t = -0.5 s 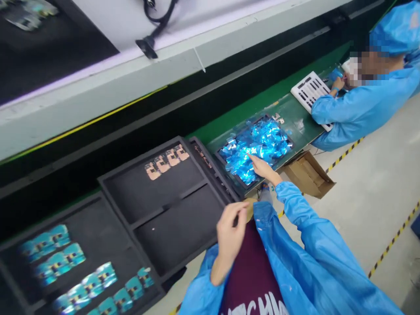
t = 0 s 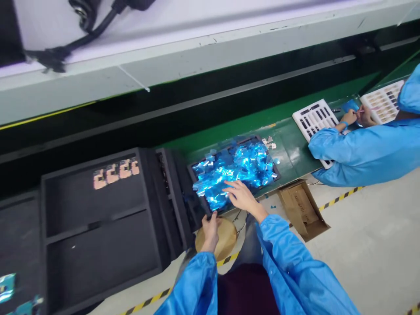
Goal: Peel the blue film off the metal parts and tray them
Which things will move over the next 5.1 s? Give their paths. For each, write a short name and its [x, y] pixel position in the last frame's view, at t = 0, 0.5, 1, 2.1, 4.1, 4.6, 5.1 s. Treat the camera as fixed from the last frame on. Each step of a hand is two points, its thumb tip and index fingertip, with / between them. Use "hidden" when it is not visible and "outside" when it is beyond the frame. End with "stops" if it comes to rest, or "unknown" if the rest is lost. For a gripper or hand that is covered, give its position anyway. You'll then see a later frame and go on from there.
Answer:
small metal part: [272, 145] [270, 142] [278, 148] [223, 203] [83, 184] stops
small metal part: [267, 140] [267, 140] [267, 140] [267, 140] [267, 140] [265, 139] [275, 135]
left hand: [215, 210]/[209, 211] [217, 216]/[218, 219] [242, 223]/[240, 228] [224, 209]/[222, 208] [19, 218]/[20, 206] [86, 254]/[85, 240] [142, 217]/[143, 212]
right hand: [230, 192]/[223, 192] [274, 146]/[270, 143] [283, 144]/[279, 151] [225, 206]/[225, 204] [231, 174]/[232, 170] [267, 138]/[265, 137] [274, 137]/[272, 143]

